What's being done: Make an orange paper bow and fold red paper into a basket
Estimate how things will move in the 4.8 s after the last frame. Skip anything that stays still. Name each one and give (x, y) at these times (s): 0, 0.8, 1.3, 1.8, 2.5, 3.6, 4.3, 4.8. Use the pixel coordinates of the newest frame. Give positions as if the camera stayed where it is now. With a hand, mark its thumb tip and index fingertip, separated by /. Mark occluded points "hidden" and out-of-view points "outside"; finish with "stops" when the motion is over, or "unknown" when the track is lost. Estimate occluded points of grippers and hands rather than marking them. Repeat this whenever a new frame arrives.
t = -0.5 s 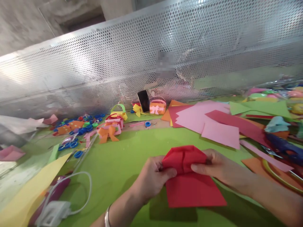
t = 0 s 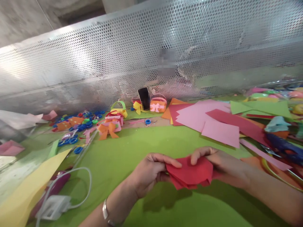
folded red paper: (190, 173) (182, 164) (181, 162) (178, 163) (182, 169) (187, 172) (196, 194) (186, 166)
left hand: (170, 171)/(181, 167) (163, 166)/(178, 164) (172, 160)/(164, 143) (170, 160)/(165, 145) (171, 167)/(169, 155) (180, 169)/(175, 159) (185, 177)/(189, 187) (186, 168)/(183, 162)
right hand: (198, 166)/(193, 164) (186, 157)/(181, 148) (185, 153)/(183, 146) (185, 147)/(185, 157) (191, 157)/(184, 158) (183, 158)/(195, 167) (186, 168)/(195, 184) (189, 149)/(203, 163)

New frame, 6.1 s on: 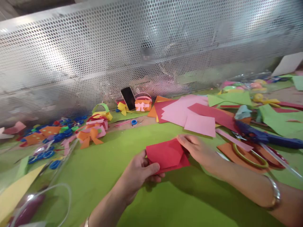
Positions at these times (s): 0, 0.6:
folded red paper: (167, 156) (157, 149)
left hand: (165, 164)/(161, 154) (149, 157)/(146, 141)
right hand: (176, 135)/(177, 147) (172, 148)/(174, 142)

